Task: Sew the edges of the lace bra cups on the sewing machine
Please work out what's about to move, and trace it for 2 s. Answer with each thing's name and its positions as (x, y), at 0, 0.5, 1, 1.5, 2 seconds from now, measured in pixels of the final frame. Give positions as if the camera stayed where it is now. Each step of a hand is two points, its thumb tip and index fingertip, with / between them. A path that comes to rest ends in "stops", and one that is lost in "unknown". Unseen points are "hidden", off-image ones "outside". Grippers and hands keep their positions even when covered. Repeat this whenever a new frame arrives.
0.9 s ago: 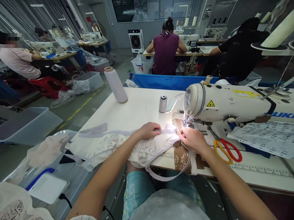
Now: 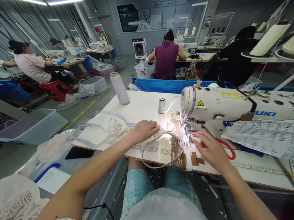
white lace bra with lavender trim: (125, 130) (124, 136) (124, 133) (122, 134) (122, 135)
left hand: (155, 127)/(158, 127) (137, 123)/(137, 124) (133, 146)/(142, 138) (136, 144)/(140, 138) (133, 116)/(135, 116)
right hand: (195, 139)/(192, 134) (173, 127)/(169, 126) (179, 141)/(173, 141) (172, 140)/(167, 138) (154, 121)/(152, 121)

